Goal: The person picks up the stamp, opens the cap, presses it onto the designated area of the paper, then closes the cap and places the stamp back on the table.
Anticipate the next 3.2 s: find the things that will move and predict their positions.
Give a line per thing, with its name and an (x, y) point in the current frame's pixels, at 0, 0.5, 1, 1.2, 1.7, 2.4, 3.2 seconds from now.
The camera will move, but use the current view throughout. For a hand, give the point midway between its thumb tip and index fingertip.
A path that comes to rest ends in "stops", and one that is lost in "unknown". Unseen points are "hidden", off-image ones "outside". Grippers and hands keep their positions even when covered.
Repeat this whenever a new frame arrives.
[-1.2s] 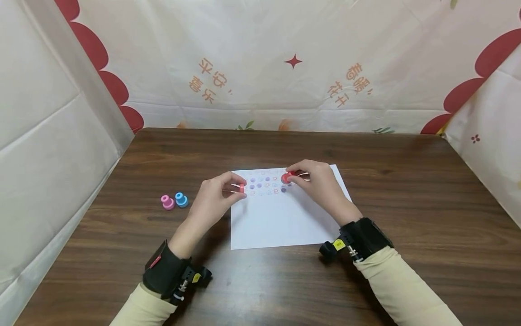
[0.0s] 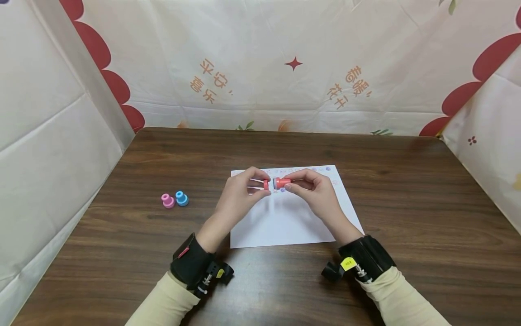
red stamp body: (282, 183) (279, 184) (279, 186) (278, 188) (276, 190) (221, 163) hidden
red stamp cap: (266, 185) (269, 185) (271, 187) (270, 188) (268, 192) (215, 168) hidden
left hand: (278, 187) (281, 187) (283, 188) (283, 190) (282, 193) (230, 167) unknown
right hand: (293, 182) (291, 184) (290, 185) (290, 187) (288, 188) (303, 186) unknown

